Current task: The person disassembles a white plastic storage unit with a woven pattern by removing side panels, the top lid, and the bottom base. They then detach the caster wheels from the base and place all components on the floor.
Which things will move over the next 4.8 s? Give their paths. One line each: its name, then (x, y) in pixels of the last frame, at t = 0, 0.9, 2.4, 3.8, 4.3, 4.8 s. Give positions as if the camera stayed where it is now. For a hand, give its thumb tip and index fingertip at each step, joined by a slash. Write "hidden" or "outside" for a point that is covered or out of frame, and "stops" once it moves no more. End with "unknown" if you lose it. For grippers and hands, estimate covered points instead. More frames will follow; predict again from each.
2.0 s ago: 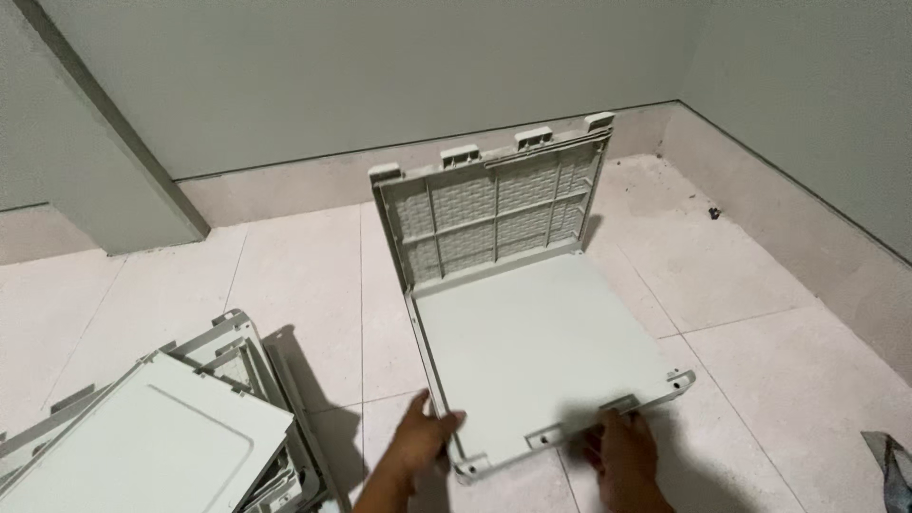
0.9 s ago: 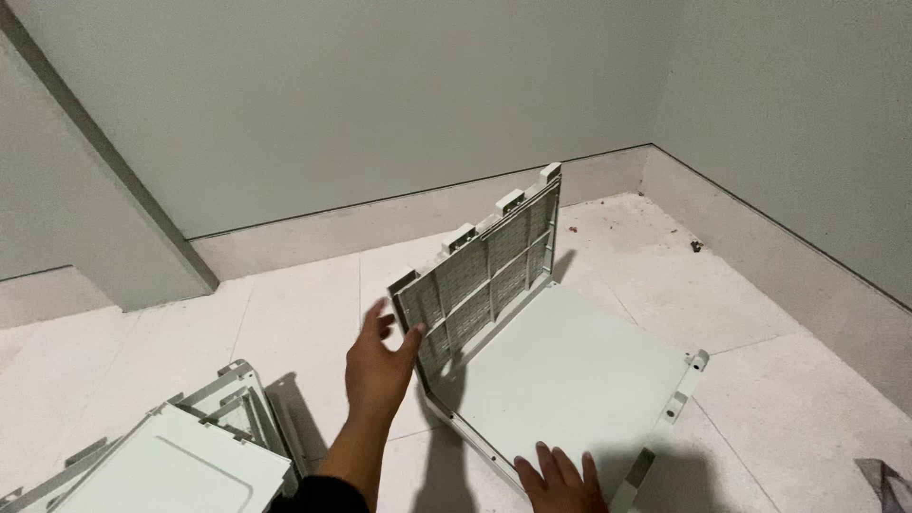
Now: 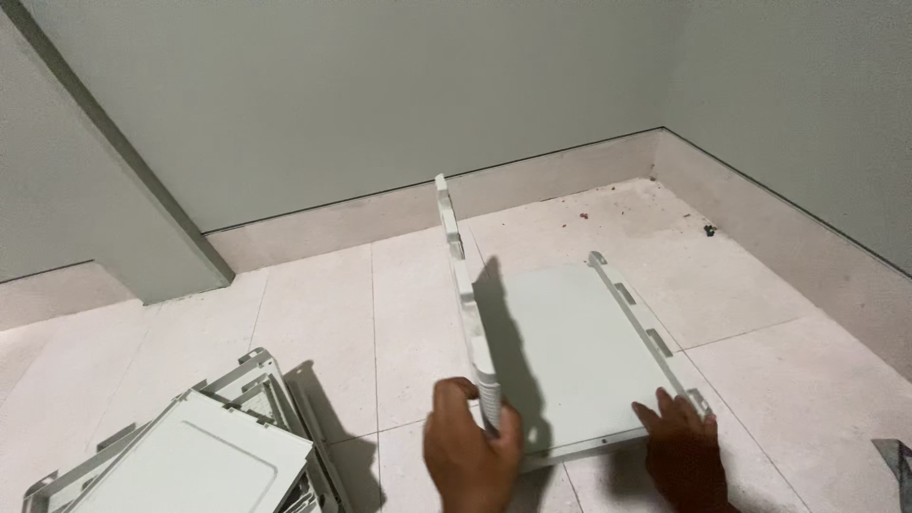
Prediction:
white woven-pattern side panel: (467, 306) (469, 338) (583, 301) (525, 269) (522, 267) (532, 251)
white plastic base panel: (577, 359) (567, 358) (582, 430) (504, 410) (503, 410) (492, 413)
left hand: (502, 413)/(474, 392) (477, 424)/(498, 429) (442, 443)/(419, 413) (447, 413)/(452, 401) stops
right hand: (656, 436)/(638, 401) (493, 469)/(503, 435) (729, 326)/(715, 333) (380, 364)/(405, 343) (389, 346)/(413, 340) (390, 319)/(412, 317)

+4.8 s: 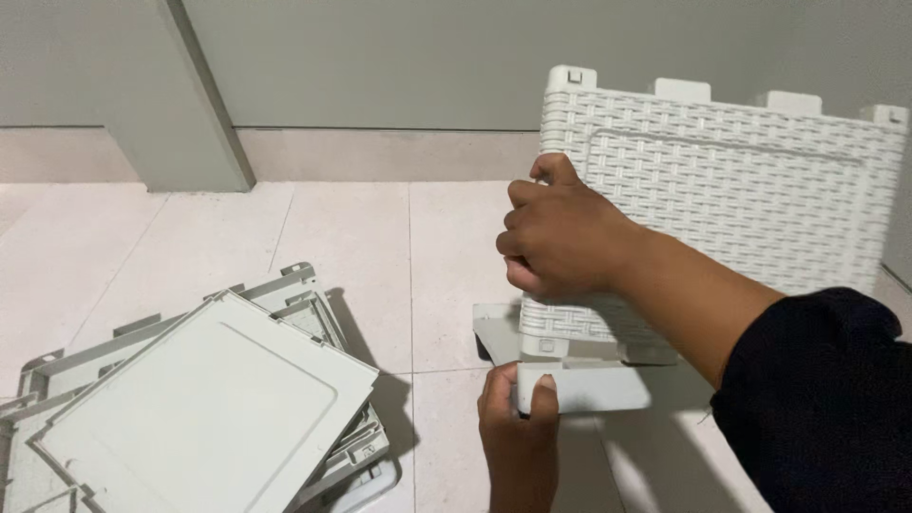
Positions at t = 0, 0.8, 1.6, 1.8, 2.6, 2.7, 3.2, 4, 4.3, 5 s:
white woven-pattern side panel: (717, 221) (686, 242) (654, 242) (647, 240) (760, 240) (764, 241) (742, 237) (818, 340) (824, 366) (612, 365)
white plastic base panel: (591, 388) (700, 389) (713, 390) (716, 385) (758, 386) (760, 388) (749, 377) (672, 425) (646, 350) (633, 289)
black plastic foot: hidden (811, 429) (781, 435) (773, 427) (797, 429) (798, 430) (793, 425) (703, 435) hidden hidden
left hand: (547, 384)/(542, 374) (509, 366)/(492, 345) (494, 363)/(433, 342) (665, 309)/(626, 246) (707, 121)/(650, 105) (707, 121)/(644, 114) (697, 115)/(629, 107) (704, 285)/(655, 255) (703, 325)/(662, 289) (564, 400)/(481, 360)
right hand: (510, 265)/(532, 268) (840, 362)/(832, 352) (798, 385)/(774, 354) (793, 382)/(771, 351) (815, 382)/(774, 350) (815, 383)/(774, 349) (811, 369)/(771, 345) (732, 413)/(709, 397) (717, 420)/(702, 398) (713, 411)/(696, 400)

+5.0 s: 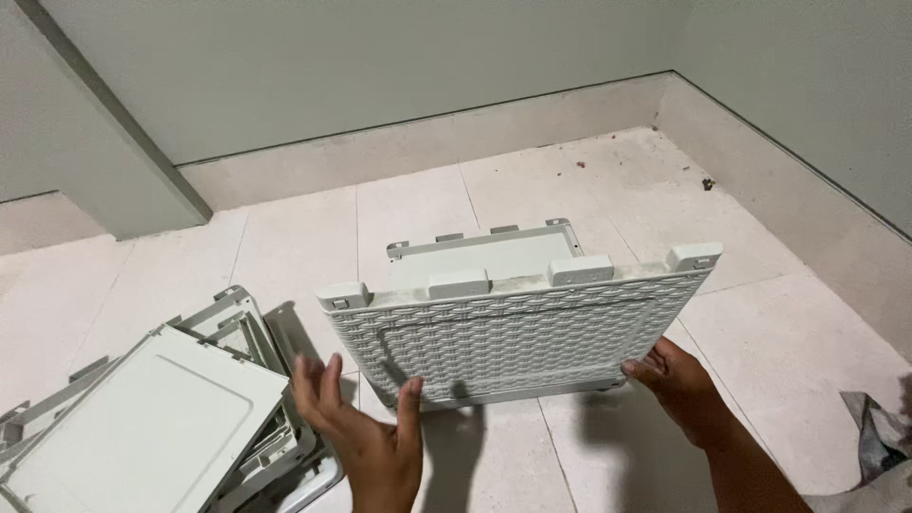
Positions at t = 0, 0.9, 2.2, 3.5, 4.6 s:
white woven-pattern side panel: (513, 335) (524, 325) (202, 441) (169, 435) (169, 435)
white plastic base panel: (492, 268) (492, 268) (492, 268) (492, 268) (501, 323)
left hand: (419, 381)/(339, 358) (398, 382)/(381, 379) outside (80, 488)/(95, 437) (418, 413)/(406, 397)
right hand: (626, 361)/(621, 352) (636, 355)/(651, 338) (317, 387)/(329, 368) (442, 315)/(448, 300) (645, 358)/(633, 361)

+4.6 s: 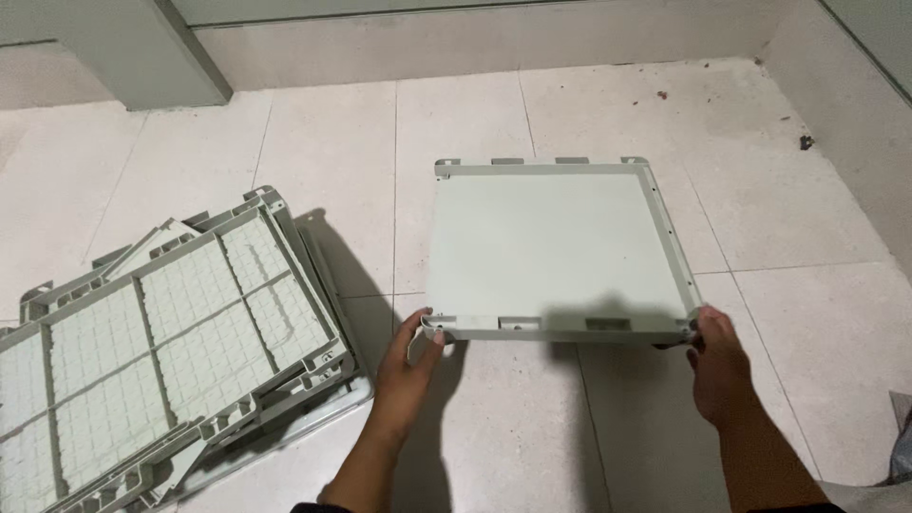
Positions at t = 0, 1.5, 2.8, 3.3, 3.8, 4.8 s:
white plastic base panel: (553, 249) (565, 224) (619, 189) (601, 182) (636, 202) (692, 215)
black plastic foot: hidden (801, 277) (781, 321) (729, 332) stops
black plastic foot: hidden (415, 252) (433, 202) (417, 186) (456, 240) (510, 300)
black plastic foot: hidden (713, 289) (725, 271) (693, 265) (702, 260) (677, 265)
black plastic foot: hidden (495, 264) (513, 271) (480, 254) (483, 261) hidden
left hand: (444, 333)/(430, 313) (753, 277)/(752, 196) (608, 204)/(621, 116) (471, 176)/(443, 121) (467, 199)/(450, 137) (478, 262)/(497, 242)
right hand: (712, 315)/(691, 314) (750, 268)/(781, 219) (764, 322)/(788, 321) (711, 339)/(731, 336) (716, 258)/(719, 258) (512, 280)/(484, 314)

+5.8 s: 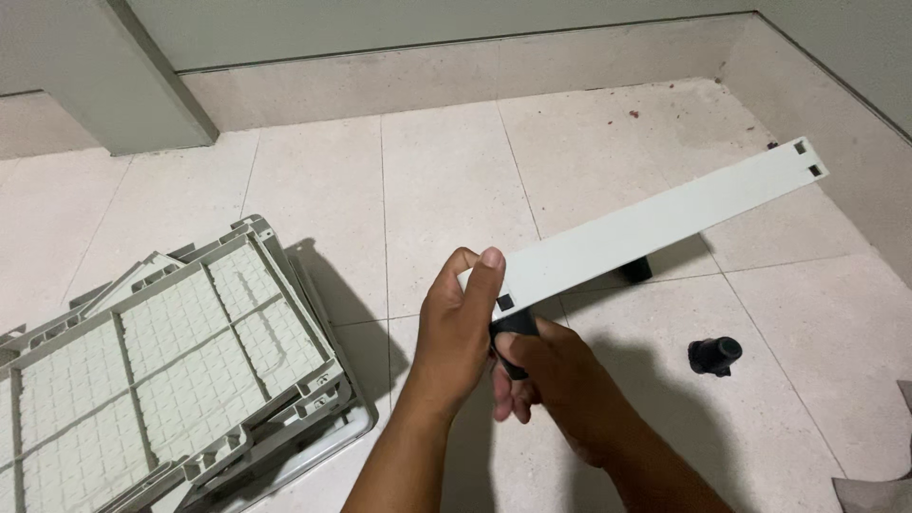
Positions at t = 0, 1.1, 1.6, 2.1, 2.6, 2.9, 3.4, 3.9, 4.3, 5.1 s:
white plastic base panel: (641, 231) (633, 218) (625, 223) (624, 214) (603, 221) (590, 226) (598, 221) (627, 188) (571, 176) (603, 213)
black plastic foot: (513, 339) (528, 319) (763, 315) (758, 355) (747, 348) (761, 357) stops
black plastic foot: (636, 269) (649, 258) (663, 258) (670, 253) (666, 251) (670, 259) (779, 274) outside (735, 139) (492, 324)
black plastic foot: hidden (478, 336) (486, 330) (489, 325) (492, 327) (497, 345) (531, 374) (602, 343) (640, 310) (815, 158)
left hand: (493, 254)/(504, 290) (475, 223)/(485, 259) (475, 217)/(479, 264) (455, 229)/(447, 230) (499, 294)/(464, 265) (476, 283)/(450, 258) (445, 266)/(428, 251) (454, 292)/(418, 293) (441, 318)/(412, 284) (429, 285)/(424, 249)
right hand: (507, 328)/(502, 360) (519, 323)/(520, 363) (760, 314)/(779, 325) (747, 354)/(776, 356) (747, 341)/(802, 327) (764, 307)/(787, 285) (649, 296)/(651, 308) (726, 245)/(741, 267) (737, 178)/(774, 107) (610, 235)/(587, 163)

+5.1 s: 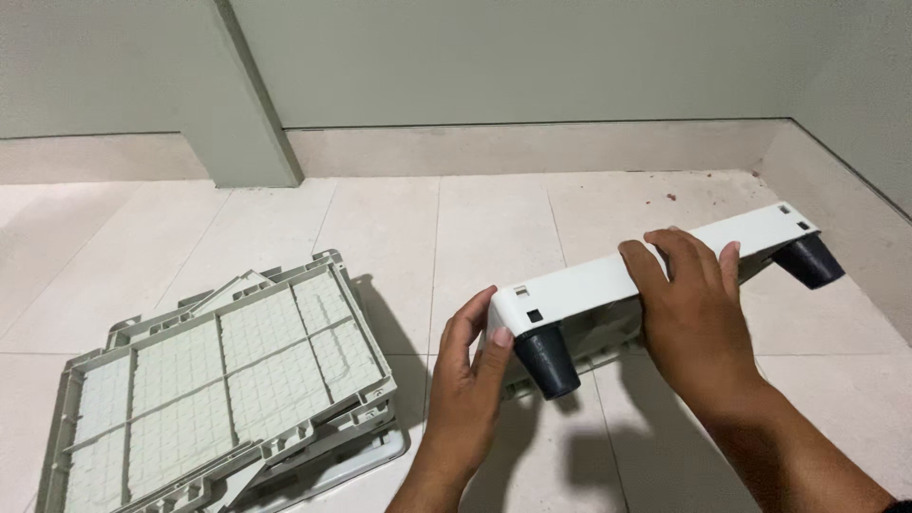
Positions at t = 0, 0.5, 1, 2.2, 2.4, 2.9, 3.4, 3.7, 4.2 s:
white plastic base panel: (641, 285) (628, 297) (626, 301) (647, 318) (638, 321) (634, 322) (602, 324) (601, 326) (549, 313)
black plastic foot: (547, 362) (536, 376) (528, 377) (673, 367) (743, 424) (744, 464) (761, 464) stops
black plastic foot: (809, 262) (787, 271) (773, 270) (816, 299) (818, 297) (829, 302) (801, 309) (784, 328) (743, 314)
left hand: (501, 325)/(492, 298) (502, 343)/(490, 309) (500, 381)/(475, 295) (499, 376)/(498, 304) (502, 373)/(499, 300) (498, 369)/(491, 302) (465, 360)/(452, 284) (451, 350)/(430, 281) (659, 349)/(698, 281)
right hand: (646, 304)/(630, 244) (648, 316)/(613, 264) (604, 350)/(626, 320) (692, 382)/(684, 357) (757, 420)/(770, 413) (743, 474)/(773, 448) (832, 341)/(801, 348) (809, 303)/(775, 302) (751, 306)/(728, 299)

